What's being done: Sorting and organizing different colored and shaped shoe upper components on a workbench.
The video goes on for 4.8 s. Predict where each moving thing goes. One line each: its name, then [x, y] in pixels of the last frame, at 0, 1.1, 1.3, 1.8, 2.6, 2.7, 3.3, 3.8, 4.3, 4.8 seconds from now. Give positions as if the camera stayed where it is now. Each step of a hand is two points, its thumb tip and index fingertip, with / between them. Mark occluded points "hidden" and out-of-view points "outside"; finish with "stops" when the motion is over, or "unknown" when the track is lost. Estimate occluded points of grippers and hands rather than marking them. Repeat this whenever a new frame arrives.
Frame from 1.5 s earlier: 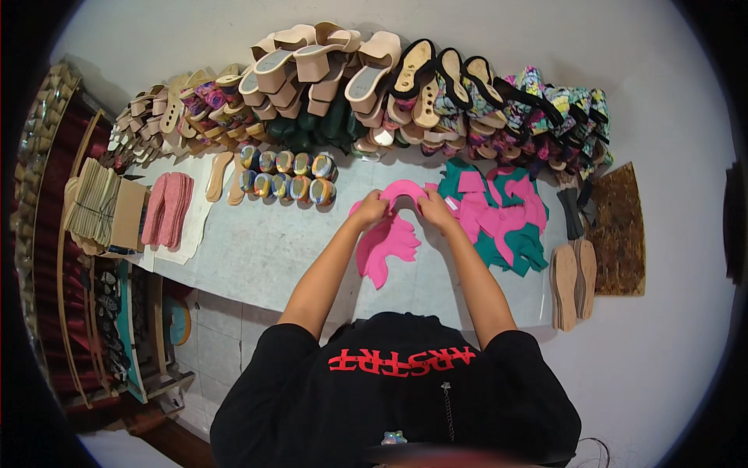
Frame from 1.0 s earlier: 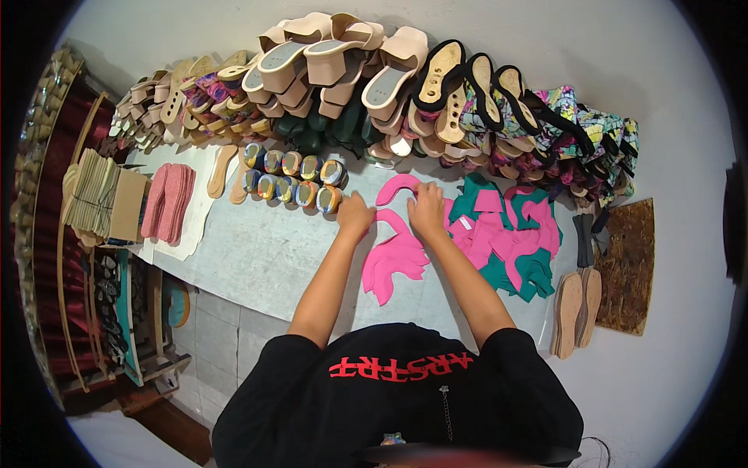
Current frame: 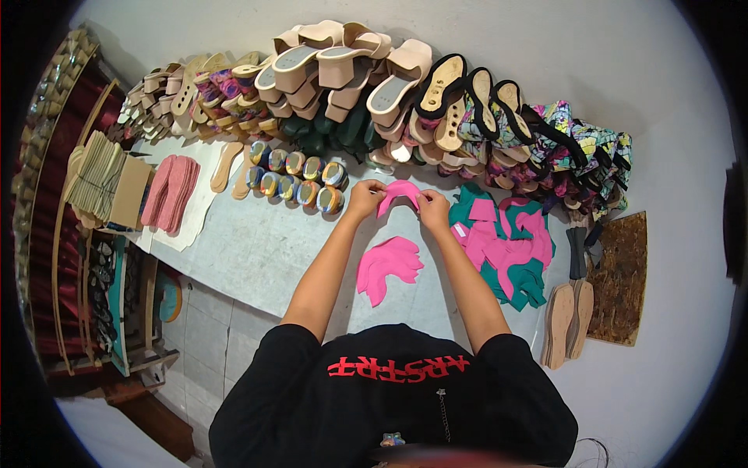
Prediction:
left hand: [385, 195]/[384, 191] [378, 250]/[374, 250] [377, 238]/[373, 239] [379, 245]/[377, 231] [379, 244]/[375, 233] [378, 243]/[374, 233] [379, 244]/[374, 234] [379, 246]/[373, 234] [377, 257]/[374, 238] [379, 255]/[374, 239]
right hand: [416, 195]/[418, 196] [387, 272]/[391, 256] [389, 272]/[392, 257] [390, 267]/[397, 259] [384, 263]/[390, 260] [383, 266]/[389, 262] [387, 273]/[391, 268] stops

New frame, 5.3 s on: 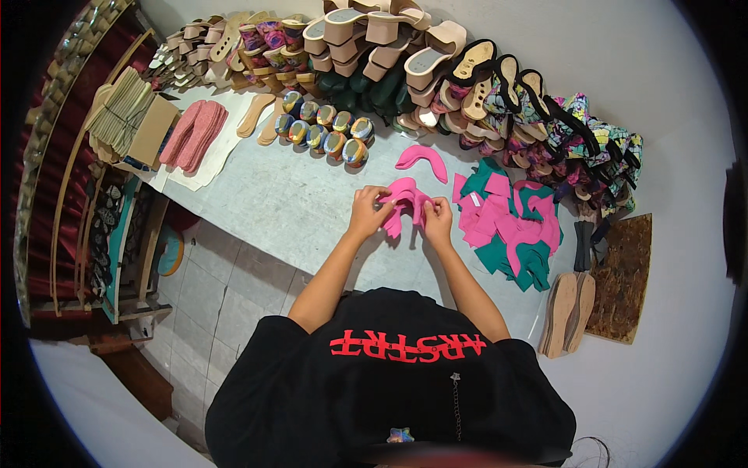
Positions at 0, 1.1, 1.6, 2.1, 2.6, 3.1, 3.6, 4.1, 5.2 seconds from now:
pile of pink curved shoe uppers: [406, 199] [439, 205] [468, 204] [410, 237] stops
small bunch of pink curved shoe uppers: hidden [386, 199] [371, 194] [368, 198] [377, 199] [357, 201] stops
pink curved shoe upper piece: hidden hidden hidden hidden hidden [444, 175] [420, 173] [419, 155] [421, 153]
left hand: [395, 205]/[389, 194] [374, 206]/[370, 200] [347, 202]/[342, 201] [347, 206]/[341, 204] [372, 199]/[366, 193] [340, 208]/[332, 198] [406, 179]/[406, 180] [401, 160]/[397, 159] [349, 214]/[340, 198]
right hand: [426, 202]/[426, 203] [453, 204]/[452, 201] [474, 199]/[476, 196] [404, 202]/[407, 188] [386, 197]/[384, 196] [452, 185]/[448, 183] [433, 174]/[434, 173] [432, 159]/[439, 161] [367, 209]/[371, 200]

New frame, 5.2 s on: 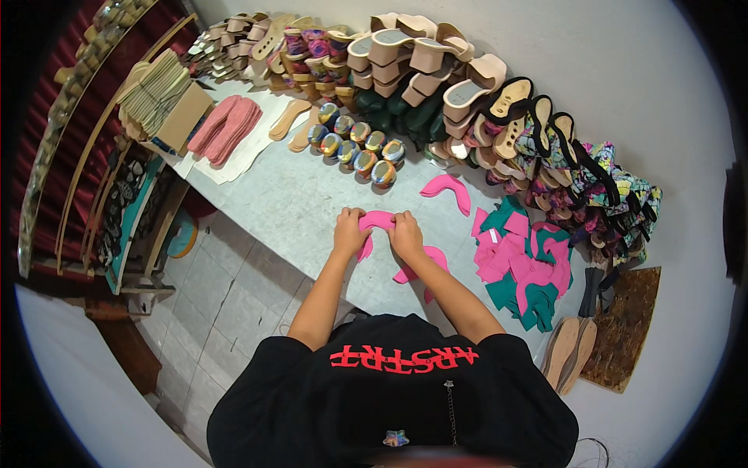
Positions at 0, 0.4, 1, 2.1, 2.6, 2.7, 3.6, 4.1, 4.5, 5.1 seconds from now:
small bunch of pink curved shoe uppers: [375, 220] [376, 219] [377, 221] [374, 230] [386, 224] [387, 224] [388, 235] [388, 235] [377, 225] [381, 227]
pink curved shoe upper piece: hidden hidden hidden hidden [424, 214] [436, 213] [448, 182] stops
left hand: [370, 232]/[364, 215] [370, 225]/[365, 212] [366, 219]/[364, 217] [375, 220]/[369, 214] [382, 229]/[381, 220] [385, 229]/[382, 220] [431, 189]/[429, 184] [425, 190]/[424, 186] [367, 231]/[364, 217] [384, 239]/[384, 219]
right hand: [388, 230]/[393, 221] [390, 229]/[398, 219] [389, 227]/[393, 220] [383, 228]/[391, 216] [431, 216]/[427, 218] [443, 217]/[438, 216] [459, 191]/[462, 185] [458, 195]/[462, 190] [389, 240]/[393, 232] [386, 235]/[388, 222]

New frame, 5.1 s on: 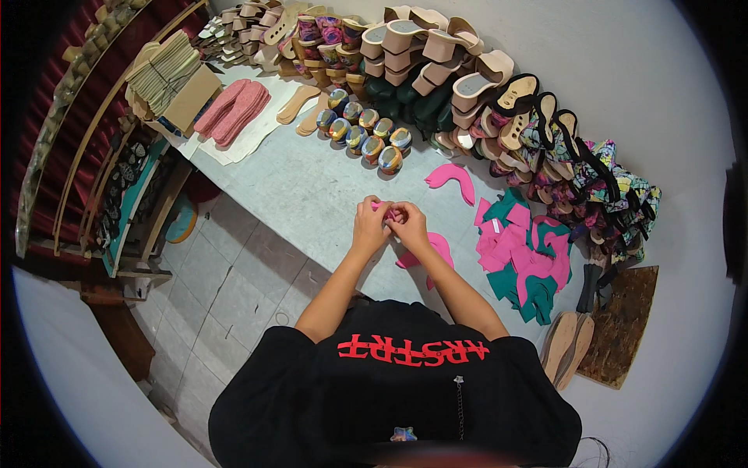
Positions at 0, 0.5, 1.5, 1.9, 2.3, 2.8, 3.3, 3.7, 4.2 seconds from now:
small bunch of pink curved shoe uppers: [386, 212] [378, 212] [378, 219] [384, 218] [385, 201] [394, 181] [394, 177] [404, 172] [347, 171]
left hand: [389, 224]/[389, 204] [375, 212]/[376, 208] [369, 206]/[375, 213] [379, 211]/[378, 216] [381, 207]/[377, 211] [391, 200]/[387, 205] [392, 186]/[390, 188] [387, 185]/[385, 189] [344, 180]/[345, 183]
right hand: [390, 221]/[393, 208] [390, 226]/[389, 213] [387, 214]/[384, 210] [392, 213]/[391, 210] [390, 198]/[395, 200] [409, 182]/[418, 183] [402, 188]/[404, 190] [416, 186]/[415, 195] [429, 181]/[423, 182]

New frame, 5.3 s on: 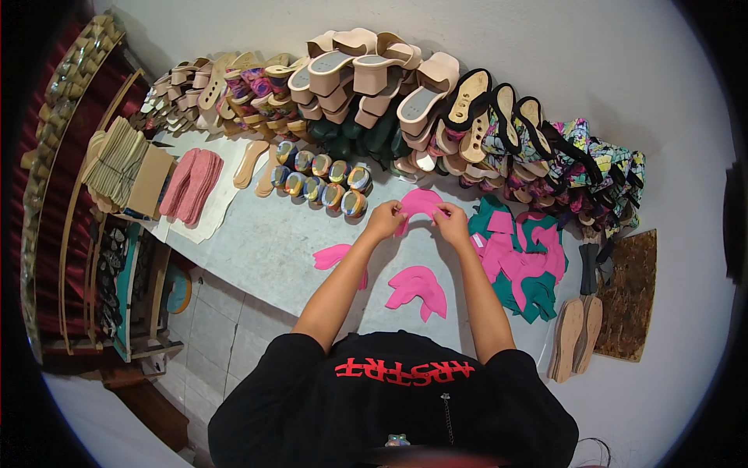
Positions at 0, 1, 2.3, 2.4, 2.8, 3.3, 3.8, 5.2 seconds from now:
small bunch of pink curved shoe uppers: [335, 254] [335, 254] [359, 235] [371, 231] [383, 222] [390, 213] [379, 218] [406, 214]
left hand: [410, 220]/[404, 213] [421, 208]/[415, 189] [354, 253]/[340, 229] [356, 250]/[343, 230] [362, 237]/[367, 234] [359, 234]/[360, 231] [369, 230]/[367, 232] [381, 228]/[381, 238]
right hand: [435, 213]/[435, 208] [432, 214]/[445, 204] [374, 251]/[376, 250] [378, 247]/[379, 247] [395, 235]/[392, 234] [412, 222]/[410, 221] [397, 226]/[403, 222] [408, 227]/[407, 232]

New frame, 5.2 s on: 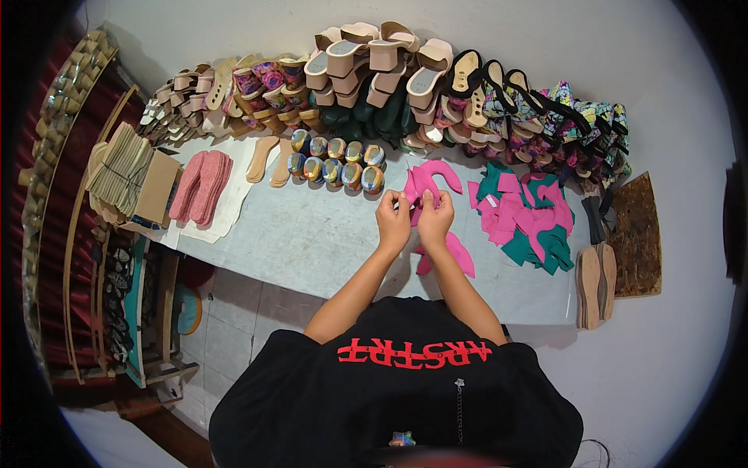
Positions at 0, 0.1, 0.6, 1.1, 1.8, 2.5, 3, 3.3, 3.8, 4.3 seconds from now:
small bunch of pink curved shoe uppers: [422, 183] [422, 182] [419, 189] [381, 197] [367, 219] stops
pink curved shoe upper piece: hidden hidden hidden [441, 186] [388, 200] [435, 171] stops
left hand: [404, 193]/[405, 203] [404, 194]/[404, 204] [412, 198]/[408, 206] [381, 189]/[382, 195] [369, 180]/[373, 181] [421, 180]/[417, 176] [427, 189]/[415, 167] [425, 187]/[417, 170] [372, 225]/[366, 229] [379, 236]/[374, 230]
right hand: [428, 191]/[427, 197] [427, 192]/[427, 197] [417, 195]/[420, 195] [443, 187]/[439, 186] [396, 216]/[397, 194] [452, 178]/[454, 176] [443, 189]/[456, 176] [443, 192]/[455, 179] [392, 231]/[397, 222] [381, 231]/[376, 229]

